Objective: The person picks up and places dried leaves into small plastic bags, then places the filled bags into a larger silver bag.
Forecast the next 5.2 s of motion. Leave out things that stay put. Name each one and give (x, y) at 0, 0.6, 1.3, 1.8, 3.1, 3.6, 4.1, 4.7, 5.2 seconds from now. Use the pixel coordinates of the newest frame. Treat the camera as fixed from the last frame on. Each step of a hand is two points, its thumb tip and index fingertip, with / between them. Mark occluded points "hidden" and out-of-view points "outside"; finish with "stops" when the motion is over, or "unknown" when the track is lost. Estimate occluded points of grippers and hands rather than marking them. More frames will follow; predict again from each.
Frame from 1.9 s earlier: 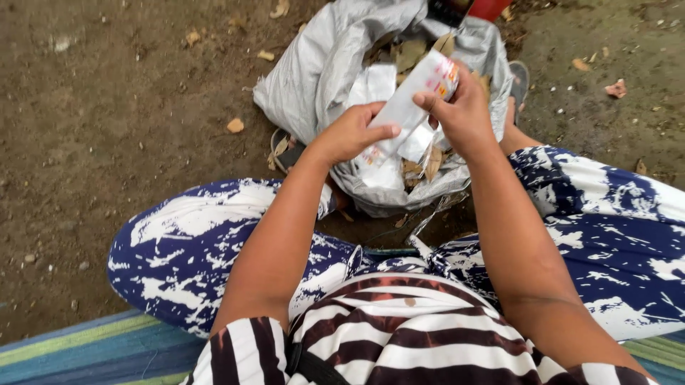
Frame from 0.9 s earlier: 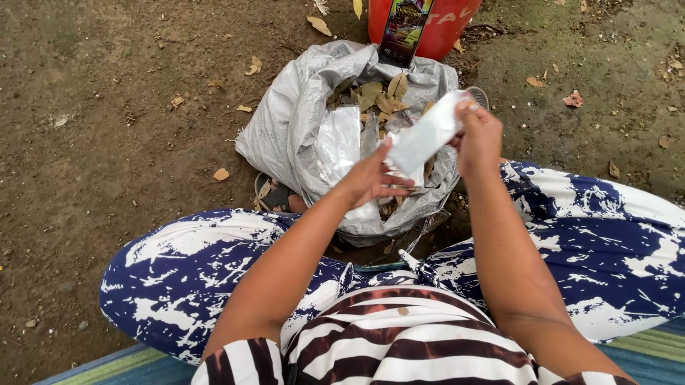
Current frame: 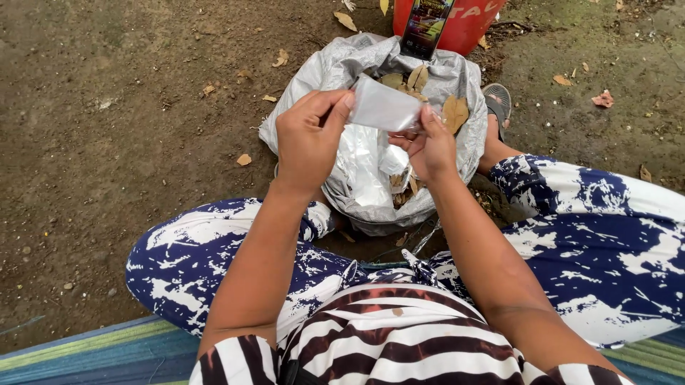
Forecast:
clear printed plastic wrapper: (385, 107) (389, 87) (368, 72) (372, 91) (361, 113) (347, 112) (336, 103) (319, 82) hidden
stack of small clear plastic bags: hidden (402, 117) (422, 139) (407, 133) stops
left hand: (350, 96)/(355, 95) (381, 47)/(379, 57) (358, 45)/(358, 58) (326, 65)/(315, 77) (319, 96)/(318, 105) (307, 93)/(307, 86) (291, 91)/(292, 90) (274, 73)/(276, 75) (318, 81)/(321, 70)
right hand: (429, 108)/(411, 110) (402, 124)/(396, 117) (438, 137)/(451, 127) (436, 107)/(430, 101) (421, 108)/(405, 110) (395, 119)/(396, 121) (392, 120)/(390, 128) (403, 120)/(414, 104) (369, 49)/(362, 51)

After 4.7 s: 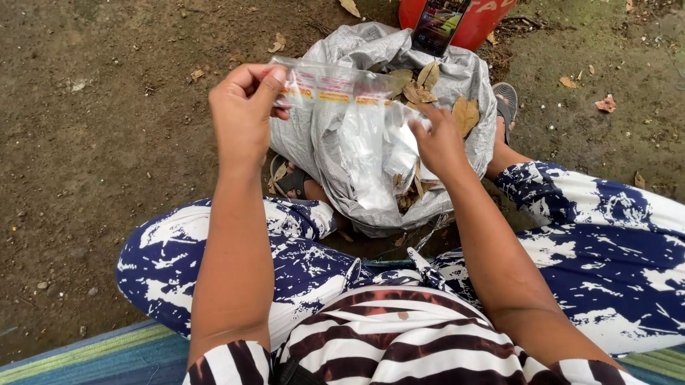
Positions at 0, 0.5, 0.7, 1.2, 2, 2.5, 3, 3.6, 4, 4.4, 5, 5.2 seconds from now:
stack of small clear plastic bags: (405, 128) (405, 128) (405, 128) (408, 140) (410, 138) (389, 145) (388, 137) (391, 137) (379, 125) (361, 138) (395, 132) (398, 133)
left hand: (284, 73)/(287, 76) (332, 83)/(334, 70) (335, 92)/(338, 80) (356, 110)/(358, 105) (371, 158)/(371, 157) (393, 130)/(404, 136) (377, 137)/(388, 144) (390, 136)/(388, 127) (357, 108)/(359, 102) (332, 105)/(330, 93) (400, 136)/(396, 132) (407, 143)/(395, 131)
right hand: (415, 125)/(425, 107) (386, 48)/(378, 49) (394, 45)/(390, 49) (404, 160)/(423, 146) (416, 155)/(409, 146) (388, 124)/(385, 105) (398, 142)/(396, 138) (399, 136)/(383, 136) (422, 124)/(409, 113) (400, 185)/(401, 180) (414, 129)/(420, 114) (403, 125)/(413, 117)

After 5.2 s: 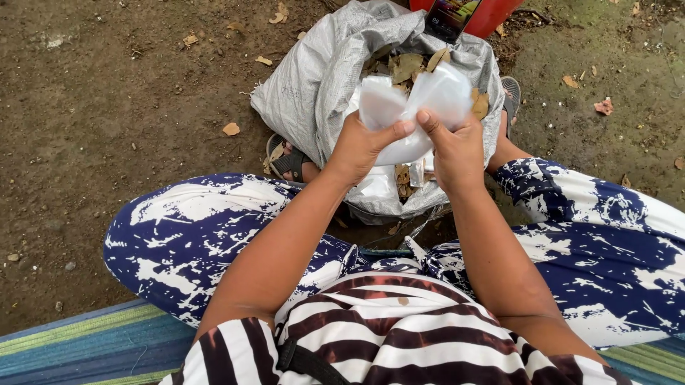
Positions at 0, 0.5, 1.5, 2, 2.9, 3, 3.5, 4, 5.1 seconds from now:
stack of small clear plastic bags: (412, 115) (370, 105) (405, 119) (451, 101) (370, 124) (392, 137) (391, 145) (378, 107) (329, 83)
left hand: (417, 127)/(405, 114) (348, 78)/(363, 67) (405, 134)/(399, 96) (386, 151)/(393, 148) (349, 85)/(391, 103) (355, 95)/(394, 116) (378, 97)/(420, 131) (393, 96)/(402, 104) (339, 67)/(352, 61)
right hand: (415, 108)/(424, 100) (431, 132)/(423, 137) (395, 125)/(391, 138) (470, 92)/(462, 88) (394, 165)/(381, 165) (408, 154)/(395, 150) (407, 156)/(398, 152) (416, 140)/(410, 136) (424, 117)/(432, 113)

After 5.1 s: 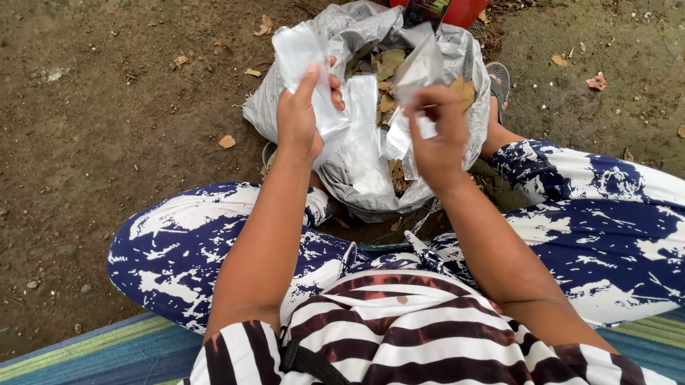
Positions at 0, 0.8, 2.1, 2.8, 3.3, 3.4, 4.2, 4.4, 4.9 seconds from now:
labelled packet of plastic bags: (422, 125) (422, 125) (422, 125) (422, 125) (444, 104) (446, 99) hidden hidden hidden
stack of small clear plastic bags: (310, 86) (391, 136) (365, 123) (358, 129) (360, 138) stops
left hand: (318, 69)/(332, 62) (407, 134)/(403, 155) (335, 90)/(360, 121) (361, 120)/(334, 133) (349, 110)/(343, 96) (340, 107)/(318, 77) (326, 124)/(324, 106) (328, 121)/(326, 106) (333, 124)/(328, 103)
right hand: (408, 109)/(413, 104) (395, 102)/(399, 115) (369, 144)/(380, 115) (419, 132)/(437, 113) (434, 123)/(445, 109) (435, 115)/(447, 95) (357, 119)/(352, 115) (403, 117)/(420, 122) (409, 118)/(427, 113)

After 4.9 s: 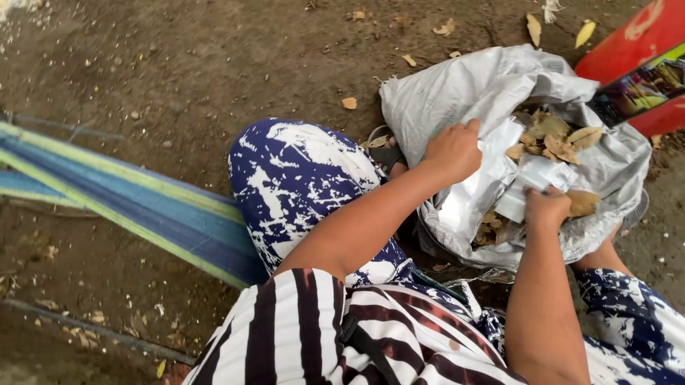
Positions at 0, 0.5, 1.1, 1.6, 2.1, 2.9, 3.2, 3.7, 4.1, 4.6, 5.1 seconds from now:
folded bundle of clear plastic bags: (530, 187) (534, 210) (500, 180) (483, 198) hidden hidden hidden hidden hidden hidden hidden
single small clear plastic bag: hidden hidden (536, 182) (548, 188) (519, 177) (464, 64) (459, 69) (467, 76) (477, 86) (487, 94) (503, 138)
crinkled clear plastic wrapper: hidden hidden hidden hidden (549, 174) (549, 174) (549, 174) (549, 174) (549, 174) (549, 174) (594, 153)
left hand: (468, 147)/(474, 127) (532, 184)/(505, 196) (504, 166)/(511, 156) (465, 192)/(449, 186) (526, 162)/(528, 162) (478, 67)/(490, 69) (473, 73)/(484, 75) (481, 82)/(492, 85) (492, 94)/(503, 97) (501, 105)/(513, 107) (512, 147)/(521, 153)
right hand: (525, 186)/(544, 192) (537, 181)/(550, 178) (546, 194)/(545, 188) (557, 201)/(556, 191) (504, 194)/(515, 188) (490, 172)/(490, 164) (464, 153)/(462, 158) (513, 172)/(513, 165) (490, 208)/(481, 185) (540, 199)/(551, 164) (587, 172)/(577, 174)

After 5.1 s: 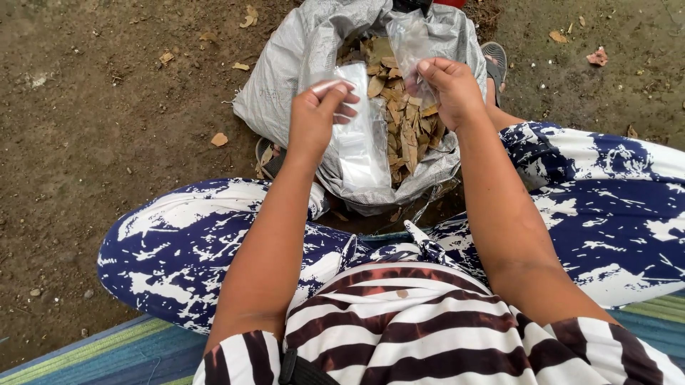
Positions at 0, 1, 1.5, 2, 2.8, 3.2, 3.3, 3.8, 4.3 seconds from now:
single small clear plastic bag: (330, 88) (397, 131) (405, 108) (406, 117) (422, 168) (428, 256) (408, 189) (380, 107) (370, 94)
dried brown leaf: hidden hidden hidden hidden hidden hidden hidden (413, 137) (422, 90)
left hand: (342, 90)/(354, 89) (386, 128)/(387, 122) (393, 114)/(389, 93) (402, 123)/(400, 122) (419, 173)/(426, 158) (436, 244)/(440, 236) (415, 185)/(419, 180) (383, 126)/(381, 120) (380, 118)/(377, 113)

